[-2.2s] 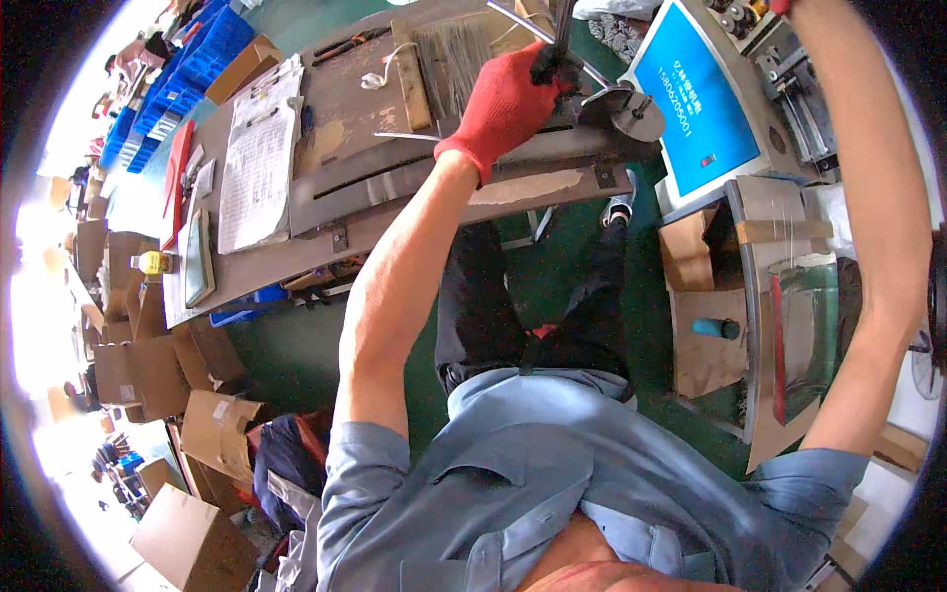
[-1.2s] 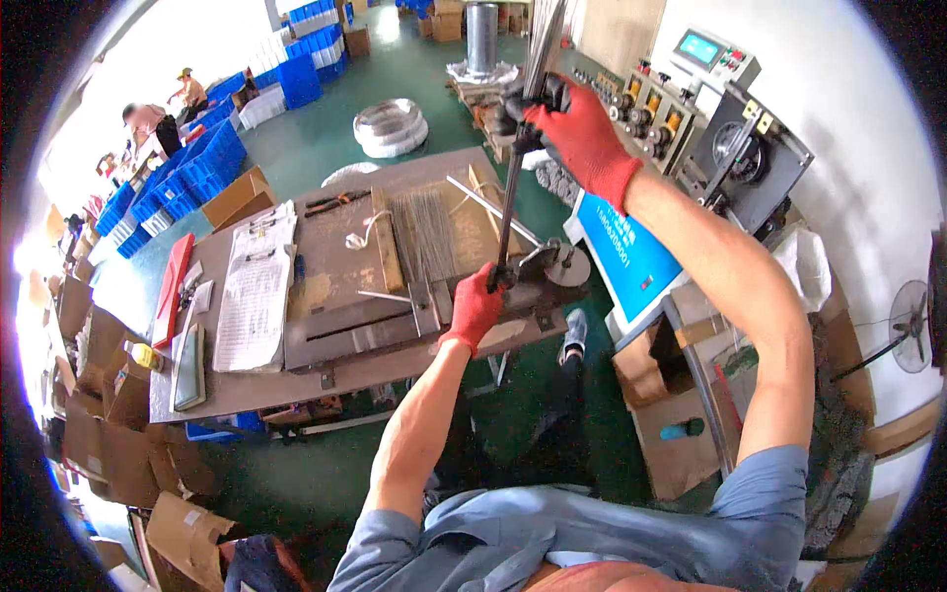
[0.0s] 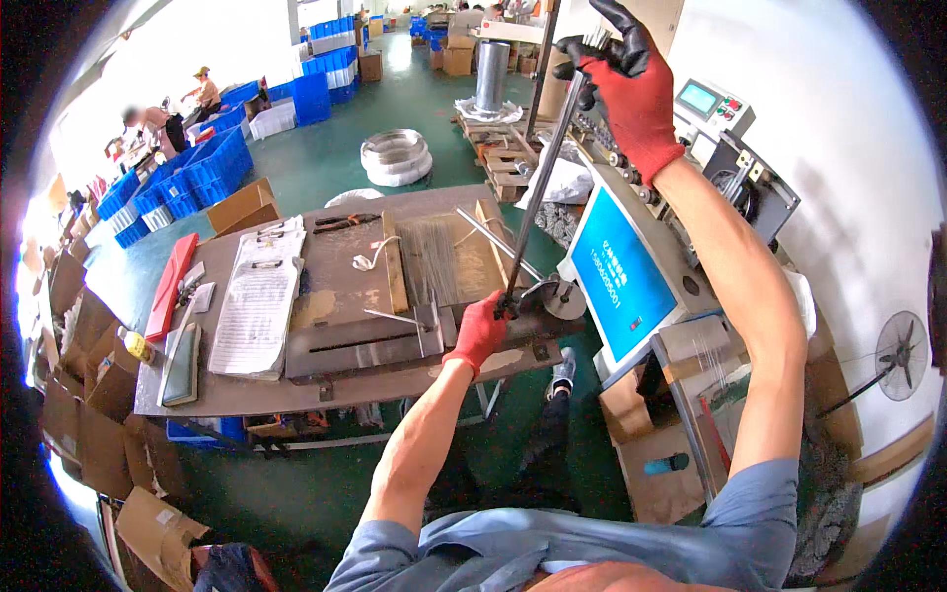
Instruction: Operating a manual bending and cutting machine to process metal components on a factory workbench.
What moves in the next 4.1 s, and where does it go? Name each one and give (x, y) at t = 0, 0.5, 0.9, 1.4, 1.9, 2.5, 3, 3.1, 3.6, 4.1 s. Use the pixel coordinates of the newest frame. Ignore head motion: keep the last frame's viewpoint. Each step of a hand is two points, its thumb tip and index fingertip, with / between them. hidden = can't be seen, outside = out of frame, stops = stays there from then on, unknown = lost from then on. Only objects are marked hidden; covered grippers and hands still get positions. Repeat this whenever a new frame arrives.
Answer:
bundle of thin metal wires: (546, 170) (559, 185) (553, 188) (549, 184) (529, 151) (540, 204) (533, 289) (535, 295) (552, 295) (542, 298)
left hand: (508, 313)/(510, 298) (516, 309)/(517, 292) (521, 307)/(521, 296) (512, 310)/(515, 294) (513, 273)/(511, 261) (447, 269)/(448, 254) (461, 333)/(459, 324) (460, 338)/(456, 330) (497, 314)/(494, 309) (492, 317)/(493, 312)
right hand: (582, 39)/outside (614, 58)/(616, 47) (601, 42)/(593, 2) (590, 43)/outside (617, 153)/(596, 125) (601, 172)/(598, 164) (583, 267)/(576, 257) (583, 276)/(577, 268) (597, 286)/(595, 283) (593, 288)/(586, 282)

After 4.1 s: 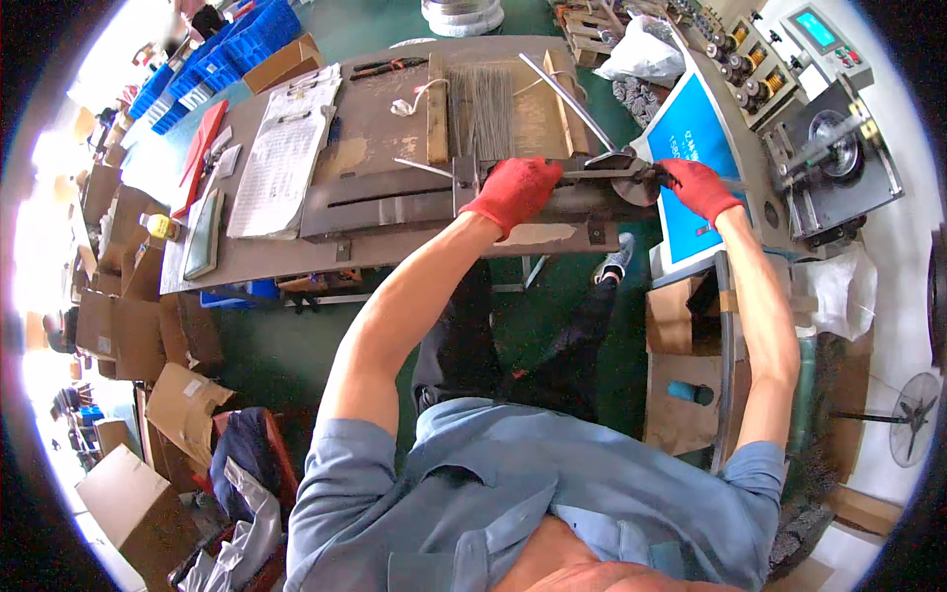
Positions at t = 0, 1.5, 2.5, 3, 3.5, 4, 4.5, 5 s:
bundle of thin metal wires: (610, 173) (619, 172) (621, 173) (633, 172) (629, 171) (626, 174) (633, 173) (635, 191)
steel lever handle of the bender: (568, 101) (568, 101) (568, 101) (568, 101) (568, 101) (620, 97) (690, 193) (631, 280)
left hand: (547, 182)/(549, 176) (579, 177)/(576, 171) (583, 182)/(582, 176) (584, 183)/(585, 178) (588, 183)/(591, 179) (586, 191)/(587, 183) (581, 180)/(583, 172) (586, 182)/(582, 171)
right hand: (670, 178)/(663, 169) (670, 177)/(665, 164) (669, 182)/(668, 160) (671, 184)/(670, 157) (666, 176)/(650, 129) (679, 187)/(635, 133) (700, 249)/(716, 191) (653, 263)/(635, 273)

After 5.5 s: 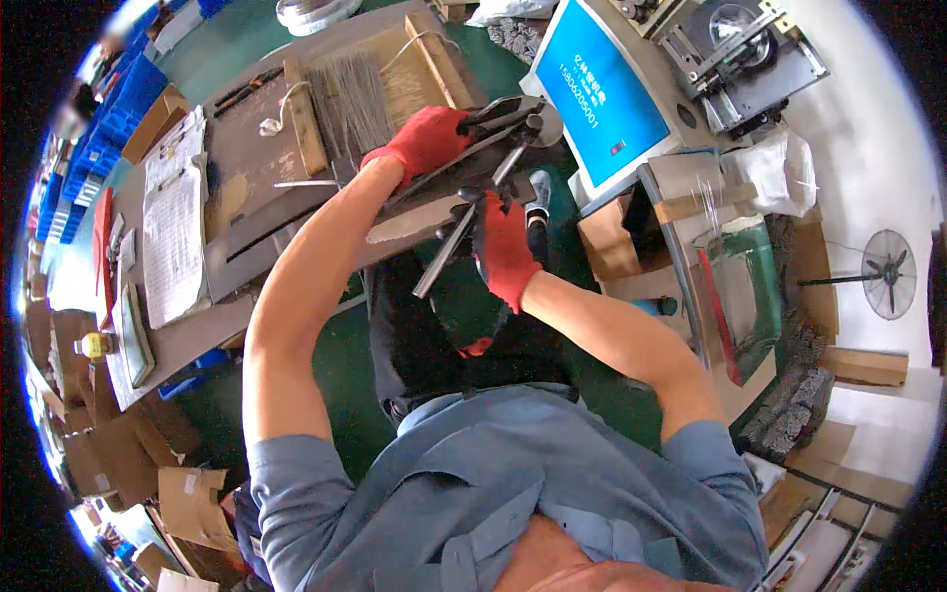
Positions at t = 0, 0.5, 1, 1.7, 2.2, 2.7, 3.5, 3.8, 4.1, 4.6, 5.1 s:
bundle of thin metal wires: (491, 130) (477, 133) (465, 137) (486, 89) (318, 37) (370, 104) hidden hidden hidden hidden hidden
steel lever handle of the bender: (468, 219) (452, 208) (422, 185) (578, 174) (604, 148) (596, 146) (616, 90) (580, 46) (533, 42) (510, 58) (464, 44)
left hand: (472, 134)/(471, 126) (451, 153)/(446, 153) (446, 147)/(448, 144) (448, 125)/(448, 95) (363, 70)/(383, 70) (390, 101)/(409, 88) (555, 97)/(535, 60) (548, 121)/(550, 85) (530, 116)/(531, 82) (558, 110)/(545, 80) (562, 111)/(547, 93)
right hand: (485, 191)/(471, 192) (466, 187)/(461, 185) (444, 169)/(442, 188) (577, 216)/(585, 193) (609, 192)/(619, 176) (610, 190)/(617, 170) (536, 221)/(544, 204) (499, 298)/(495, 294) (490, 297)/(483, 296) (495, 320)/(494, 300) (504, 302)/(502, 295)

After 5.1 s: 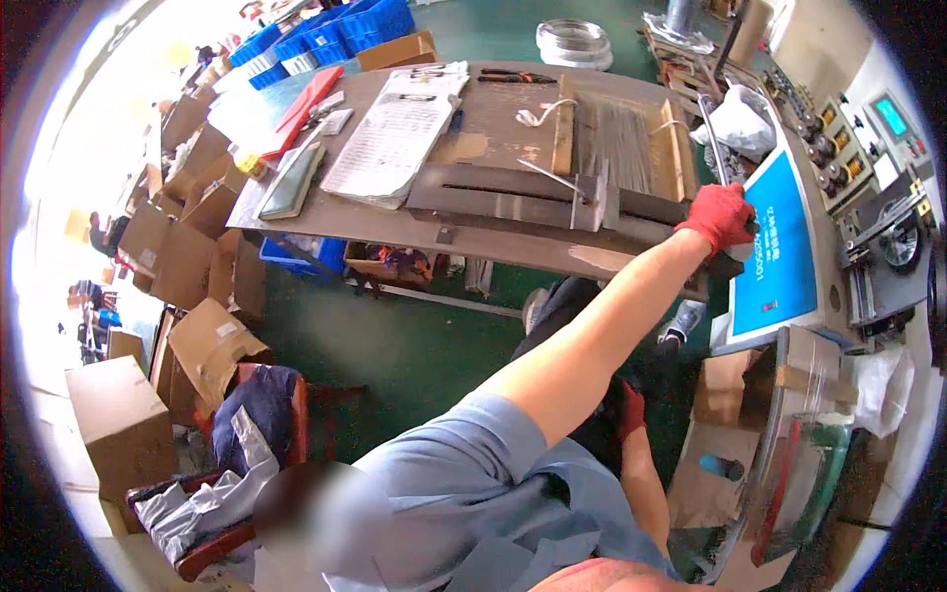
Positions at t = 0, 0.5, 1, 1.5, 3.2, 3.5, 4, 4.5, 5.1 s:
right hand: (611, 387)/(612, 381) (620, 384)/(610, 382) (612, 388)/(609, 377) (615, 385)/(609, 380) (608, 389)/(612, 380) (605, 390)/(608, 380) (607, 386)/(608, 379) (599, 391)/(607, 379) (600, 415)/(607, 390)

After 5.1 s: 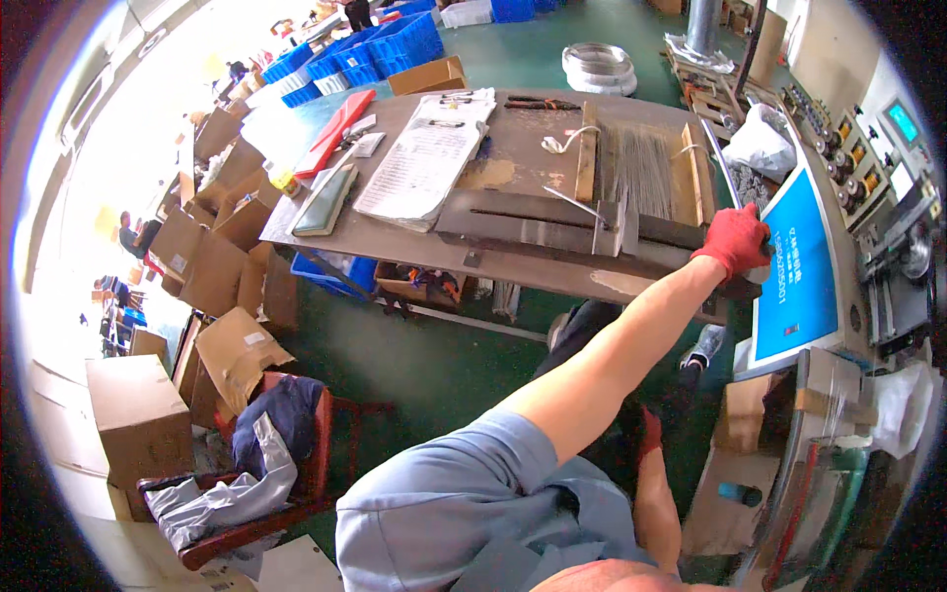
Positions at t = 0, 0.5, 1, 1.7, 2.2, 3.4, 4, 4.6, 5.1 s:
right hand: (620, 439)/(628, 414) (629, 417)/(634, 406) (620, 419)/(625, 407) (629, 406)/(631, 401) (637, 405)/(627, 401) (621, 415)/(626, 399) (626, 411)/(632, 400) (618, 427)/(632, 402) (622, 414)/(630, 404)

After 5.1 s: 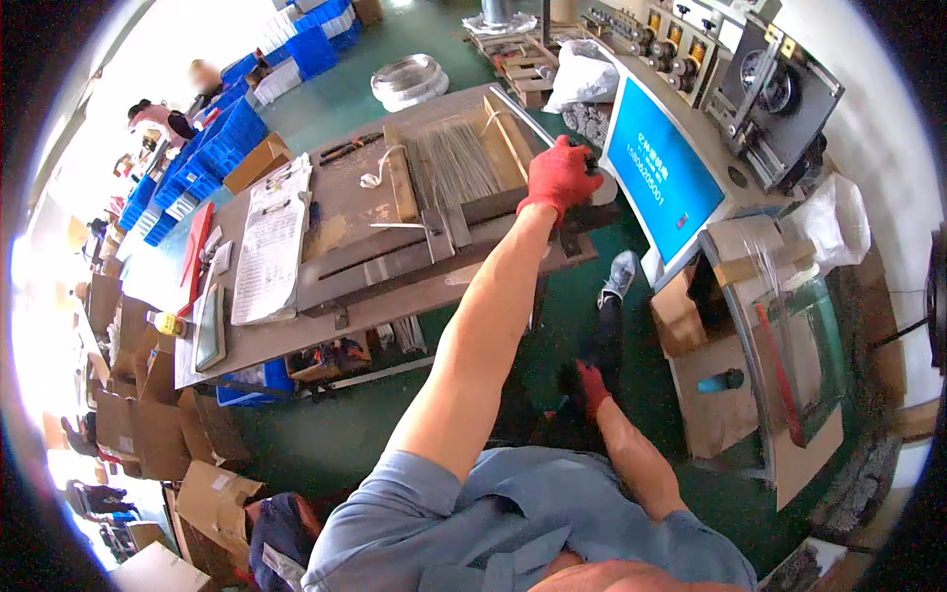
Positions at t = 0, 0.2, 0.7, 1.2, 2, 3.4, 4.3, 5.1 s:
steel lever handle of the bender: (525, 118) (513, 120) (520, 120) (517, 120) (546, 108) (521, 120) stops
left hand: (601, 182)/(589, 161) (582, 177)/(577, 162) (587, 172)/(584, 159) (588, 175)/(582, 160) (616, 171)/(618, 160) (588, 174)/(584, 167) (588, 178)/(588, 167) (597, 179)/(595, 169)
right hand: (566, 379)/(568, 367) (562, 378)/(561, 371) (569, 368)/(568, 368) (574, 365)/(569, 368) (588, 362)/(585, 356) (559, 374)/(567, 363) (562, 366)/(563, 363) (565, 374)/(565, 360)

